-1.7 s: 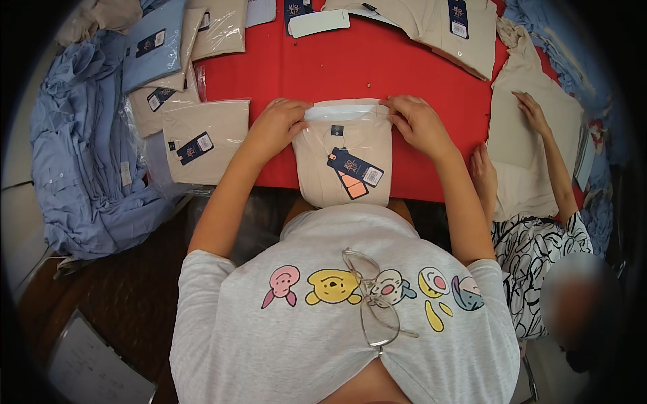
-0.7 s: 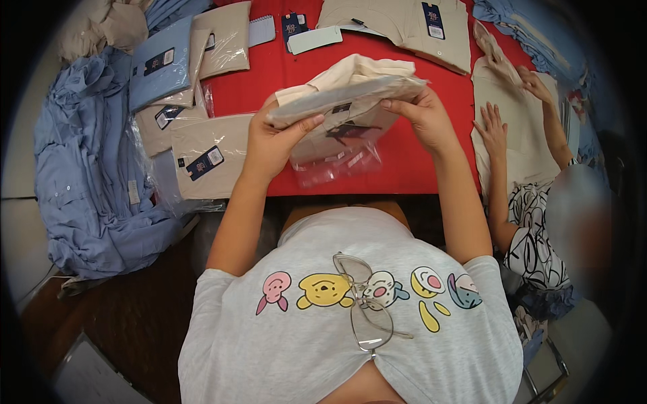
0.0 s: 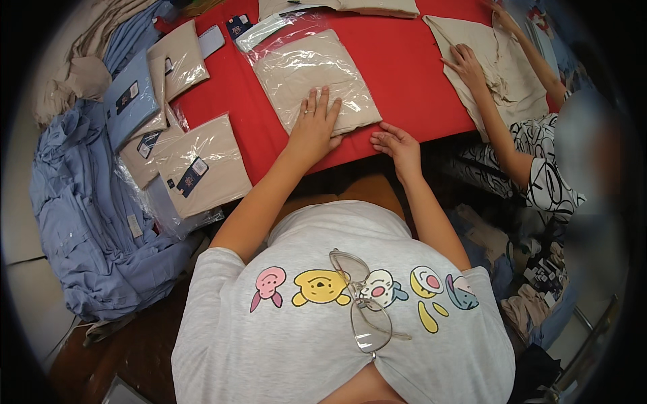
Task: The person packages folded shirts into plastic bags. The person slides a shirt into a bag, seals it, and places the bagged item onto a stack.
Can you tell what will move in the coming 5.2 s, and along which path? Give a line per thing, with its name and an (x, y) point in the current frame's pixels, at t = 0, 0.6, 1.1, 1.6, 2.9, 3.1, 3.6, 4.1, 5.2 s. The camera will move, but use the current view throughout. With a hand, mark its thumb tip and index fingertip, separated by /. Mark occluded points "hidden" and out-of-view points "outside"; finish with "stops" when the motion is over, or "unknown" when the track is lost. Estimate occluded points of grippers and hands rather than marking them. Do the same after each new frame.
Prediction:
folded beige shirt with navy and orange tags: (316, 86) (315, 84) (315, 79) (307, 76) (314, 93) (313, 92) (320, 102) (319, 101) hidden
clear plastic shirt bag: (311, 77) (310, 75) (310, 72) (312, 92) (318, 106) (316, 103) (326, 113) (324, 114) (324, 108)
left hand: (337, 135)/(341, 99) (338, 131)/(336, 94) (346, 122)/(334, 96) (333, 117)/(336, 84) (325, 166)/(319, 164) (326, 170)/(318, 165) (331, 78)/(333, 54) (350, 133)/(353, 100) unknown
right hand: (383, 134)/(381, 125) (369, 120)/(372, 117) (372, 107)/(369, 108) (356, 144)/(352, 150) (294, 111)/(300, 78) (287, 108)/(297, 72) (324, 136)/(349, 101) (378, 178)/(376, 163) (393, 146)/(395, 141)

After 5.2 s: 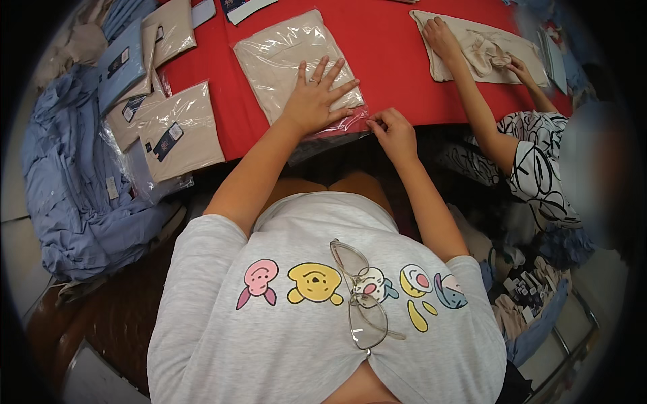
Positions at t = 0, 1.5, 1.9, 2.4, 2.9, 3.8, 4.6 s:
folded beige shirt with navy and orange tags: hidden (301, 68) (302, 70) (306, 71) (305, 72) (303, 77) (301, 81)
right hand: (371, 124)/(374, 118) (332, 159)/(332, 141) (312, 152)/(311, 150) (329, 185)/(331, 182) (296, 58)/(304, 32) (364, 129)/(337, 117) (350, 93)/(350, 98)

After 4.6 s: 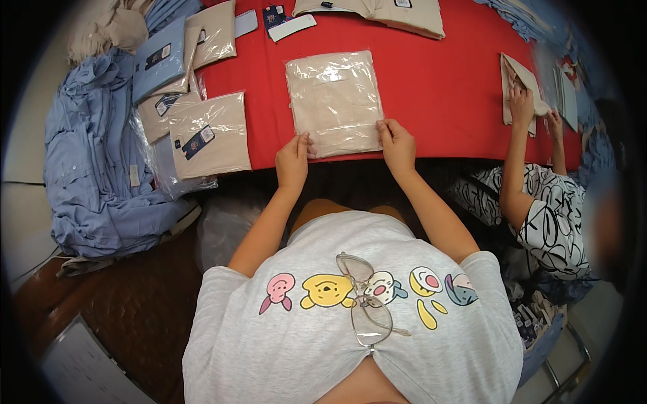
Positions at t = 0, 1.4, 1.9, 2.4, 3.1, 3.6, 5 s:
folded beige shirt with navy and orange tags: (335, 105) (349, 93) (315, 87) (217, 137) (171, 64) (177, 87) (196, 105)
clear plastic shirt bag: (335, 105) (347, 93) (302, 89) (210, 139) (160, 68) (168, 88) (189, 106)
bagged beige shirt: (209, 135) (209, 135) (209, 135) (238, 149) (170, 75) (181, 89) (211, 115)
bagged blue shirt: (159, 59) (159, 59) (159, 59) (159, 59) hidden hidden (195, 67)
bagged beige shirt: (166, 107) (166, 107) (166, 107) (166, 107) (166, 107) (168, 133) (158, 139)
bagged beige shirt: (212, 35) (212, 35) (212, 35) (212, 35) (212, 35) (212, 35) (169, 2)
left hand: (306, 134)/(311, 145) (356, 109)/(350, 81) (251, 136)/(254, 129) (207, 163)/(218, 157) (160, 85)/(169, 91) (160, 132)/(176, 129) (175, 125)/(184, 122)
right hand: (380, 124)/(379, 129) (371, 59)/(382, 46) (292, 70)/(289, 47) (210, 110)/(219, 91) (158, 42)/(175, 23) (162, 66)/(172, 55) outside

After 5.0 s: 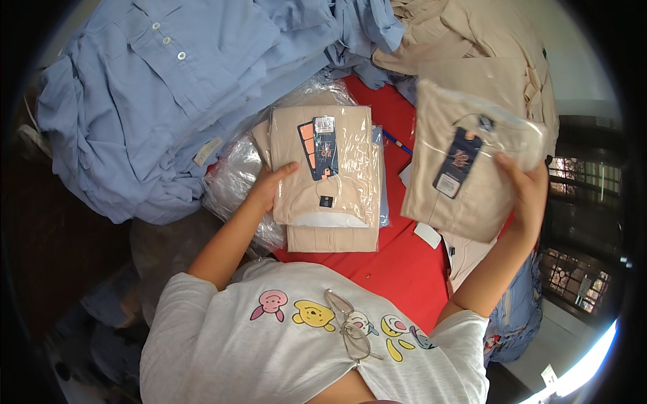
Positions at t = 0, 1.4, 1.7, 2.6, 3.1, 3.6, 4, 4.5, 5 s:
bagged blue shirt: (378, 177) (442, 326) hidden hidden hidden hidden hidden hidden hidden
bagged beige shirt: (471, 162) (413, 258) (451, 297) (434, 255) (405, 318) (301, 349) (244, 308) (209, 277) (178, 244)
large translucent white plastic bag: (172, 252) (172, 252) (172, 252) (172, 252) (179, 282) (125, 331) (113, 297) (104, 276) (122, 276)
left hand: (297, 164)/(294, 154) (373, 210)/(395, 212) (410, 319)/(419, 292) outside (157, 330)/(147, 317) (137, 345)/(112, 326) (130, 346)/(116, 333) (104, 329)/(90, 304) (63, 286)/(54, 265)
right hand: (497, 157)/(504, 136) (494, 246)/(476, 225) (477, 246)/(464, 236) (321, 224)/(327, 206) (287, 244)/(295, 226) (251, 286)/(258, 268) (236, 278)/(242, 261) (184, 236)/(186, 218) (202, 264)/(204, 243)

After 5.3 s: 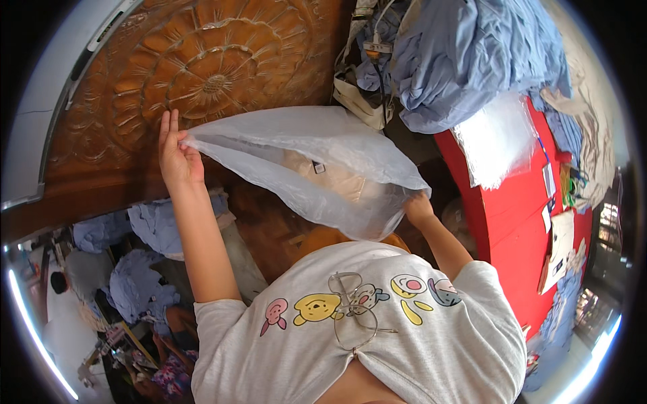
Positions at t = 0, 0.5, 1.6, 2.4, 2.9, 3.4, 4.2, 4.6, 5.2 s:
large translucent white plastic bag: (318, 174) (287, 131) (365, 151) stops
clear plastic shirt bag: hidden hidden (474, 118) (485, 133) (502, 253) (468, 296) (478, 304) (478, 295) (485, 268)
folded beige buttoned shirt: hidden hidden (562, 237) (562, 237) (562, 237) (552, 231) (533, 217) (501, 210) (502, 224)
left hand: (184, 126)/(171, 106) (171, 179)/(171, 162) (394, 165)/(387, 162) (498, 136)/(494, 133) (535, 249)/(534, 248) (558, 230)/(565, 233) (544, 204)/(537, 196) (494, 208)/(488, 198) (503, 194)/(501, 182)
right hand: (404, 208)/(402, 197) (342, 75)/(339, 71) (514, 267)/(511, 261) (526, 174)/(522, 170) (514, 261)/(515, 254) (475, 307)/(476, 301) (491, 307)/(484, 302) (497, 300)/(496, 293) (518, 247)/(512, 251)

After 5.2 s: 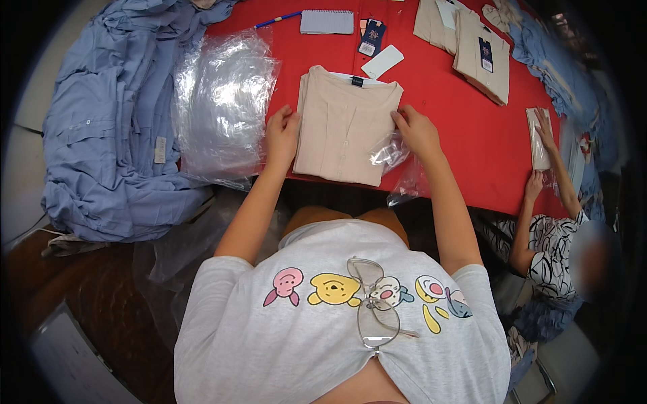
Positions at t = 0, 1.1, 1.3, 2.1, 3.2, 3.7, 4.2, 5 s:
clear plastic shirt bag: (401, 167) (391, 114) (401, 100) (400, 198) (404, 216) (413, 226) (445, 205) (453, 197)
folded beige buttoned shirt: (346, 127) (348, 129) (343, 130) (343, 129) (377, 146) (376, 143) (385, 148) (385, 148)
navy hang tag with white back: (382, 62) (369, 70) (370, 71) (323, 137) (323, 137) (362, 143) (367, 159) (367, 159)
left hand: (300, 117)/(291, 108) (319, 105)/(307, 96) (362, 141)/(363, 112) (290, 142)/(290, 134) (350, 148)/(342, 119) (395, 157)/(402, 130) (450, 198)/(446, 190) (440, 169)/(439, 160)
right hand: (395, 114)/(402, 119) (377, 81)/(373, 60) (389, 74)/(379, 57) (390, 165)/(395, 166) (409, 187)/(412, 179) (409, 204)/(409, 202) (474, 190)/(467, 183) (488, 205)/(483, 198)

